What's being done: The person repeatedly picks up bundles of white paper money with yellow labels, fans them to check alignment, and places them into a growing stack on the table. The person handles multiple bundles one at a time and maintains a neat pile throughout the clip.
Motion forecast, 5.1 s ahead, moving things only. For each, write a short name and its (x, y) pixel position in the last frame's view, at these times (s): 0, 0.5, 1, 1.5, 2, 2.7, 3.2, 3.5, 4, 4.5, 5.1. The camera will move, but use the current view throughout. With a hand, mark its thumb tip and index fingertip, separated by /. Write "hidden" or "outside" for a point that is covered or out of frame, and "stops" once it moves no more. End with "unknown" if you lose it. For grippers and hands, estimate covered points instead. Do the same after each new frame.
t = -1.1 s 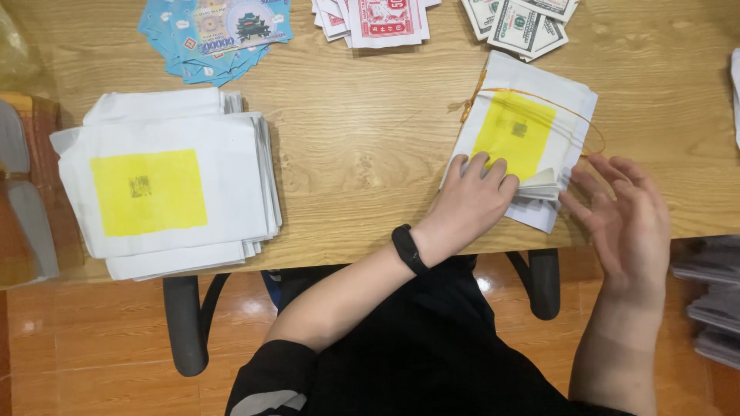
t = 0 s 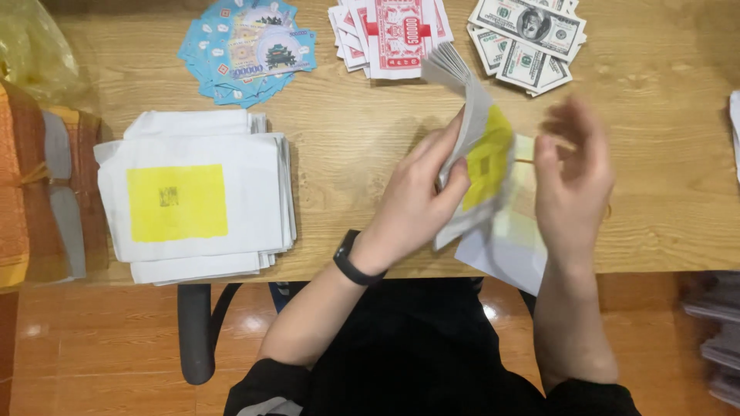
white paper bundle with yellow square: (476, 153) (454, 157) (441, 175) (436, 179) (430, 183) (426, 184) (403, 193) (353, 220) (184, 197) (181, 197) hidden
white paper bundle with yellow square: hidden (482, 162) (459, 173) (454, 176) (451, 180) (449, 181) (436, 186) (409, 220) (445, 200) (419, 224) (189, 175)
left hand: (464, 164)/(470, 110) (470, 196)/(458, 126) (464, 211)/(443, 123) (450, 208)/(439, 127) (446, 203)/(437, 128) (441, 200)/(434, 126) (429, 195)/(415, 131) (345, 217)/(354, 166) (118, 180)/(131, 151) (175, 191)/(163, 152) (96, 193)/(55, 162)
right hand: (534, 140)/(551, 106) (477, 174)/(474, 154) (461, 188)/(456, 167) (456, 192)/(451, 163) (455, 193)/(451, 163) (455, 194)/(448, 161) (436, 189)/(435, 177) (403, 215)/(400, 214) (477, 157)/(475, 158) (424, 183)/(419, 184) (236, 144)/(232, 112)

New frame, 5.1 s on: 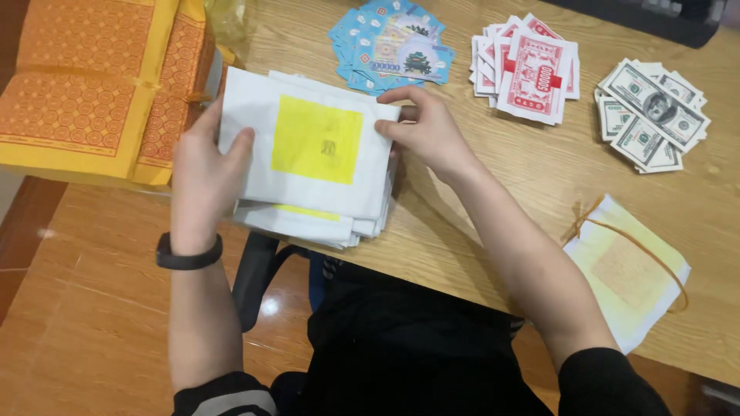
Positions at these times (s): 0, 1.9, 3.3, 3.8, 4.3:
paper sheet with yellow and orange print: (622, 273) outside outside hidden hidden
orange string loop: (630, 245) (630, 245) outside hidden hidden
left hand: (257, 130)/(231, 93) (463, 336)/(478, 342) (431, 262)/(449, 247) (231, 141)/(241, 129) (16, 44)/(8, 51)
right hand: (375, 127)/(380, 98) outside outside unknown

